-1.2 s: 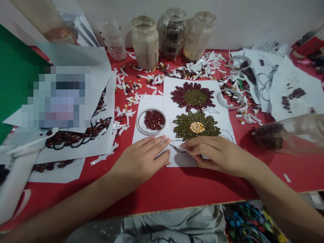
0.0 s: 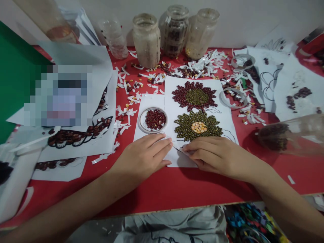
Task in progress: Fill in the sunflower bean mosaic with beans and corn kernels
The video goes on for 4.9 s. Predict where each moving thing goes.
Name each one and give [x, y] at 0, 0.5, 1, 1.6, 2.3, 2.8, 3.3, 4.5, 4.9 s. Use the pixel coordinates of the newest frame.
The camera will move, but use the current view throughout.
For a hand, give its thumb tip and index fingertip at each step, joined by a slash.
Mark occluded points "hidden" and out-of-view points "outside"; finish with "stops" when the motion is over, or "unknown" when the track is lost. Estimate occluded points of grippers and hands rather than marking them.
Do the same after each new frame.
left hand: [172, 159]/[172, 146] [171, 159]/[170, 146] [171, 160]/[171, 146] [171, 158]/[171, 144] [170, 159]/[171, 145] [170, 157]/[172, 147] [169, 153]/[171, 149] [168, 151]/[171, 149] [167, 150]/[171, 148]
right hand: [193, 158]/[192, 160] [194, 160]/[187, 159] [194, 160]/[188, 161] [194, 162]/[192, 163] [196, 161]/[190, 162] [198, 154]/[185, 154] [191, 159]/[184, 159] [186, 151]/[179, 148] [186, 152]/[183, 151]

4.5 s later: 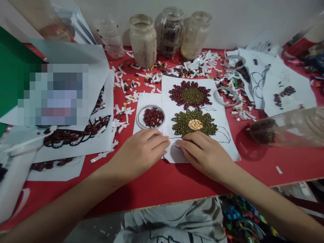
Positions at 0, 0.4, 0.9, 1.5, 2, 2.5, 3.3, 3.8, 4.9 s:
right hand: [183, 147]/[177, 145] [184, 147]/[180, 148] [184, 146]/[181, 148] [184, 148]/[176, 147] [184, 150]/[174, 150] [178, 144]/[177, 147] [175, 142]/[176, 145] stops

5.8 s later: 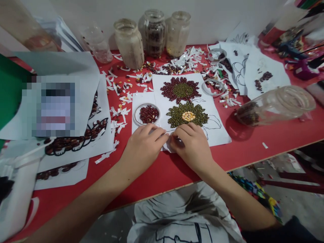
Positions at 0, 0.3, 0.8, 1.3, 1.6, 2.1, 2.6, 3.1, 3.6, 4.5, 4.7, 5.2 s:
right hand: [173, 136]/[174, 142] [174, 135]/[174, 142] [174, 134]/[174, 139] [175, 133]/[174, 140] [175, 133]/[173, 140] [174, 133]/[174, 139] [178, 133]/[176, 137] [184, 130]/[182, 131] [183, 134]/[180, 134] [176, 138]/[172, 138] stops

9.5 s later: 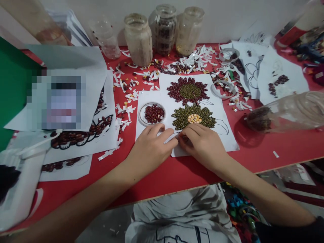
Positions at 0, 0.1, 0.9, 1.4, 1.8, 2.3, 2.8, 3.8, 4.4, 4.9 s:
left hand: [171, 143]/[172, 144] [171, 143]/[172, 144] [170, 143]/[172, 143] [170, 143]/[173, 143] [170, 143]/[172, 144] [171, 141]/[174, 139] [175, 142]/[180, 135] [177, 142]/[184, 137] [180, 144]/[185, 137] [180, 145]/[185, 137]
right hand: [181, 135]/[182, 139] [181, 135]/[182, 139] [182, 135]/[182, 140] [182, 134]/[182, 139] [186, 133]/[186, 136] [200, 134]/[196, 136] [197, 151]/[192, 146] [195, 149]/[188, 142] stops

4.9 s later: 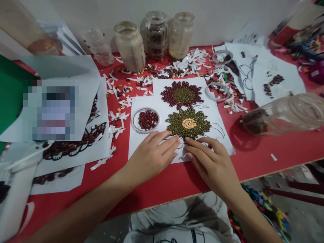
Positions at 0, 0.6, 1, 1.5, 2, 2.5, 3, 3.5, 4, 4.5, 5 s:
left hand: [175, 152]/[180, 143] [178, 154]/[182, 144] [180, 156]/[184, 146] [182, 157]/[183, 144] [183, 158]/[183, 143] [184, 158]/[182, 138] stops

